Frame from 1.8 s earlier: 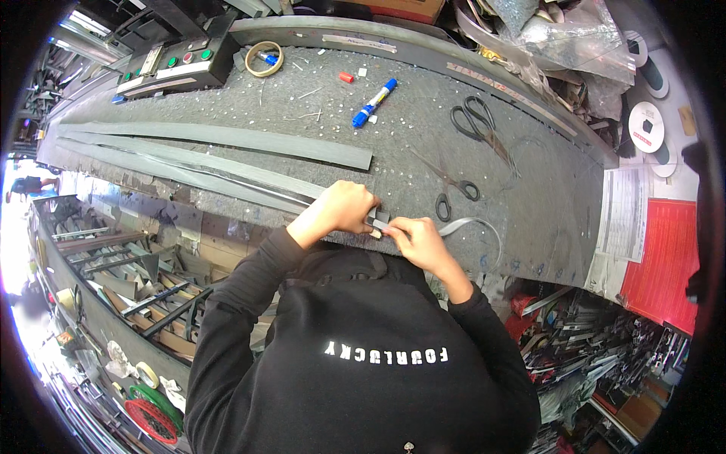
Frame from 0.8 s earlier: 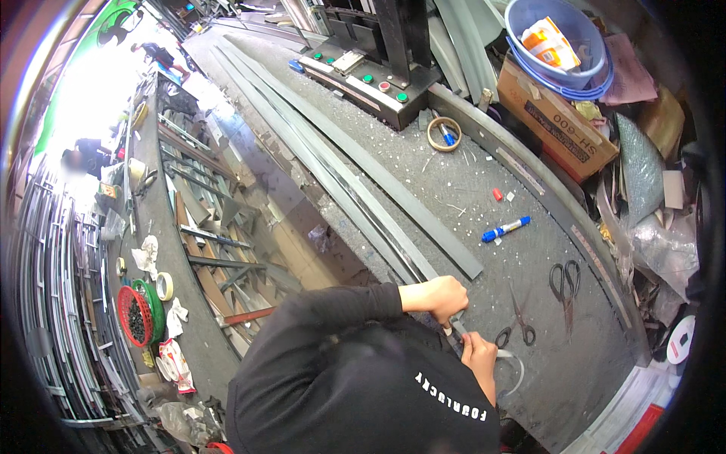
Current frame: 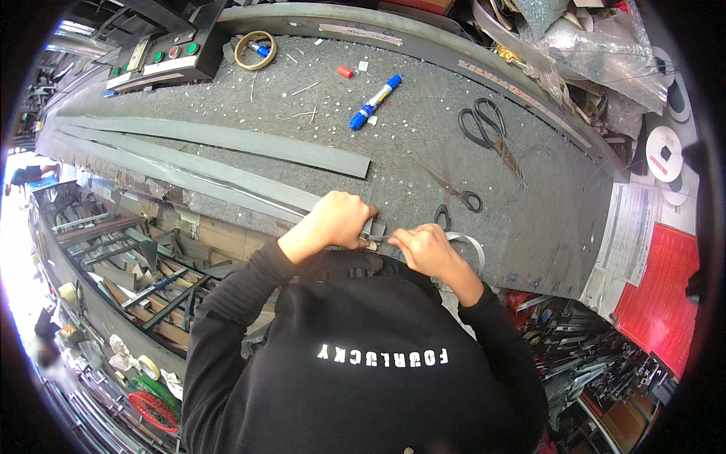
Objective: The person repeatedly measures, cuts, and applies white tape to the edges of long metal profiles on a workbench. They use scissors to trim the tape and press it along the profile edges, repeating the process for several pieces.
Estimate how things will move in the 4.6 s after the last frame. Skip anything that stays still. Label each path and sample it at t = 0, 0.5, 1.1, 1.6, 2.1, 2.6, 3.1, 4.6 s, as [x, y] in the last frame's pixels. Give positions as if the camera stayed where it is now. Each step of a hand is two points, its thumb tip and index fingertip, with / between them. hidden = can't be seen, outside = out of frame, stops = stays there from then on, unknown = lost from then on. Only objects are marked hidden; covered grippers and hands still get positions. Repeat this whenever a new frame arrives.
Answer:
long grey profile with shiny channel: [216, 174] [217, 170] [218, 170] [219, 171] [216, 168] [215, 171] [192, 165] [196, 167]
long flexible white strip: [465, 238] [459, 238] [462, 241] [446, 228] [461, 239] [458, 240] [442, 234] [450, 252]
right hand: [389, 243]/[401, 245] [377, 245]/[388, 247] [396, 250]/[403, 251] [372, 240]/[379, 242] [391, 245]/[404, 248] [383, 242]/[396, 242] [371, 242]/[382, 242] [388, 253]/[398, 256]

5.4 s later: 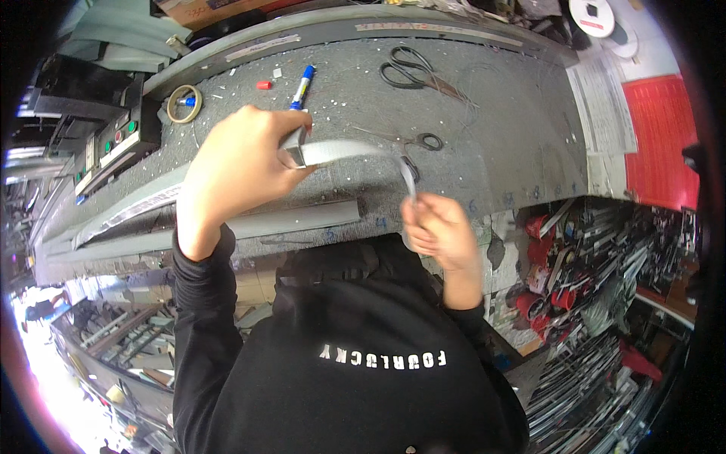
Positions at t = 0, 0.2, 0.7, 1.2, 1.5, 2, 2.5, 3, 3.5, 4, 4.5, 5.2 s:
long grey profile with shiny channel: [153, 195] [180, 228] [190, 235] [191, 234] [193, 231] [193, 230] [195, 232] [169, 236] [164, 235] stops
long flexible white strip: [369, 149] [412, 220] [370, 225] [367, 223] [365, 225] [351, 227] [351, 227] [359, 225] [368, 222] [366, 220] [364, 224] [357, 221]
left hand: [296, 165]/[301, 145] [348, 228]/[336, 206] [356, 247]/[343, 228] [351, 237]/[346, 227] [349, 239]/[345, 229] [351, 242]/[343, 235] [350, 248]/[343, 238] [353, 245]/[350, 237] [363, 243]/[353, 236] stops
right hand: [419, 199]/[410, 218] [457, 223]/[455, 241] [383, 226]/[387, 237] [382, 223]/[385, 234] [379, 225]/[382, 236] [353, 227]/[363, 241] [352, 227]/[365, 240] [357, 225]/[373, 239] [365, 221]/[382, 234] [365, 223]/[381, 235] [363, 224]/[379, 237] [355, 222]/[371, 236]

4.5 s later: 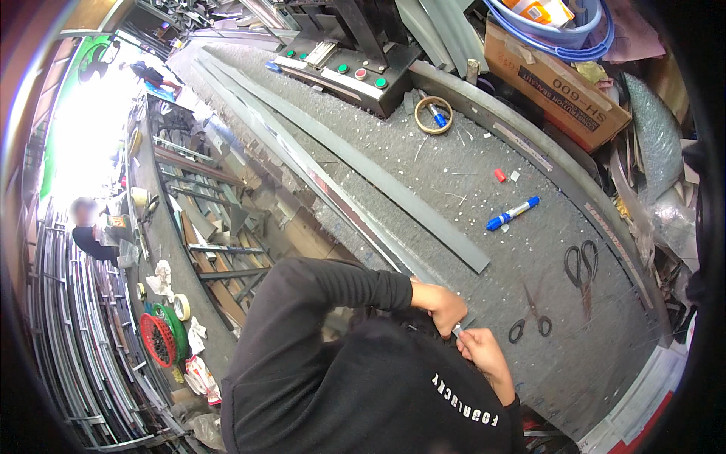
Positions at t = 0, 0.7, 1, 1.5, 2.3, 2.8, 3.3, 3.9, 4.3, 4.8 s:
long grey profile with shiny channel: [318, 179] [316, 177] [314, 175] [308, 170] stops

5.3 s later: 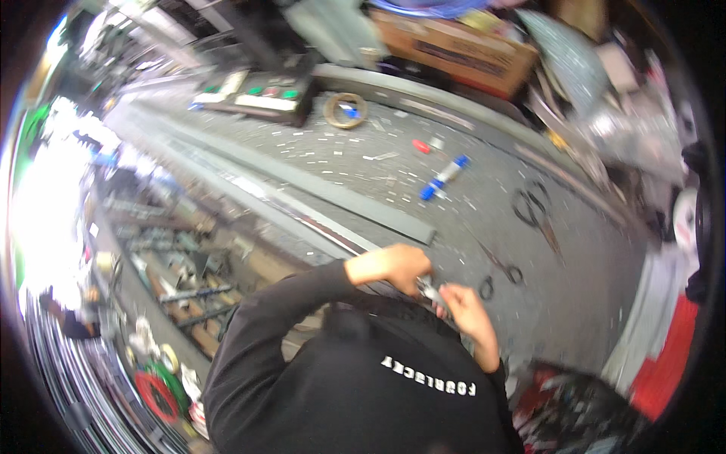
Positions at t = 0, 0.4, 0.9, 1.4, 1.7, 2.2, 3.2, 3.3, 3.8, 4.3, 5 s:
long grey profile with shiny channel: [261, 191] [281, 194] [295, 194] [293, 193] [287, 198] [290, 197] [297, 212] stops
long flexible white strip: [432, 294] [445, 293] [447, 282] [454, 280] [447, 292] [449, 288] [453, 320] [453, 318] [440, 331] [453, 369] [538, 368]
small black-handled scissors: [497, 266] [497, 268] [464, 293] [408, 315] [415, 295] [414, 295] [401, 321] [398, 320] [505, 270] [491, 265] [491, 265]
left hand: [414, 293]/[422, 280] [420, 277]/[420, 264] [428, 271]/[423, 252] [430, 268]/[425, 248] [417, 277]/[416, 261] [419, 272]/[422, 257] [475, 308]/[456, 293] [473, 304]/[454, 288] [394, 334]/[372, 322] [448, 370]/[450, 355] [500, 391]/[510, 383]
right hand: [445, 289]/[441, 302] [491, 284]/[515, 280] [456, 320]/[471, 310] [374, 332]/[401, 341] [388, 303]/[410, 313] [396, 297]/[400, 310] [385, 320]/[394, 331] [386, 329]/[398, 339] [494, 288]/[512, 283] [470, 369]/[472, 359] [534, 356]/[526, 355]

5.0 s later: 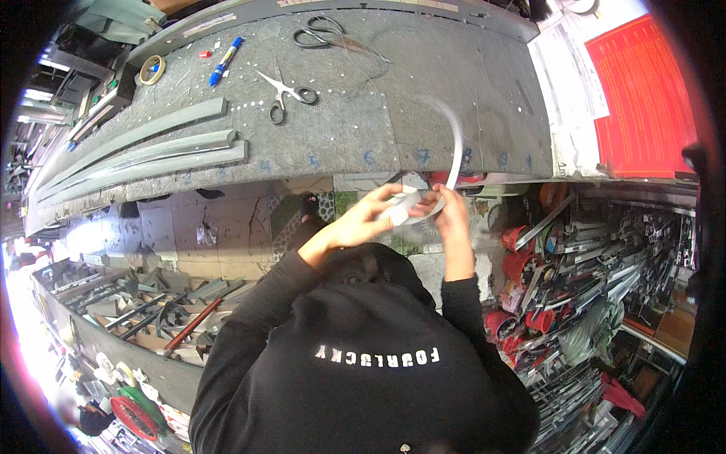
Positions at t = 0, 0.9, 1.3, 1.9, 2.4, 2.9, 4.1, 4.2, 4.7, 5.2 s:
long flexible white strip: [448, 187] [289, 245] [281, 252] [347, 189] [273, 255] [292, 232] [360, 182] [364, 187] [239, 233] [229, 223]
left hand: [400, 225]/[413, 212] [141, 273]/[149, 266] [169, 249]/[173, 245] [341, 221]/[365, 222] [75, 335]/[73, 318] [201, 236]/[224, 236] [343, 271]/[351, 257] [339, 271]/[345, 259] [69, 340]/[64, 322] [74, 332]/[79, 328]
right hand: [443, 184]/[433, 188] [441, 209]/[441, 207] [382, 220]/[375, 218] [331, 228]/[324, 224] [422, 182]/[422, 185] [311, 232]/[308, 245] [333, 209]/[318, 210] [333, 213]/[324, 209] [425, 172]/[422, 172] [403, 192]/[395, 203]

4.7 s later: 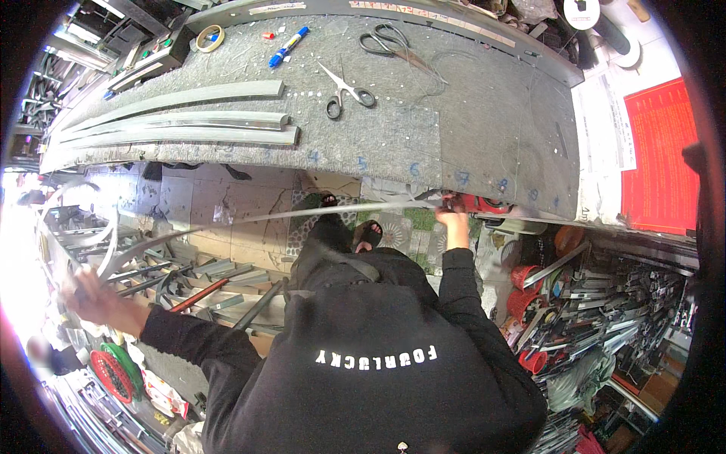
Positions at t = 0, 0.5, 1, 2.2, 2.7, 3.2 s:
long grey profile with shiny channel: [170, 118] [170, 118] [170, 118] [170, 118] [170, 118] [140, 122]
long flexible white strip: [272, 216] [267, 203] [327, 294] [225, 201] [386, 105] [410, 141]
left hand: [66, 282]/[64, 263] [73, 277]/[79, 273] [102, 221]/[115, 227] [133, 238]/[167, 239] [292, 159]/[296, 140] [278, 143]/[279, 117]
right hand: [455, 195]/[452, 194] [437, 209]/[427, 218] [618, 366]/[619, 362] [379, 242]/[382, 240] [367, 118]/[353, 144] [400, 148]/[404, 158]

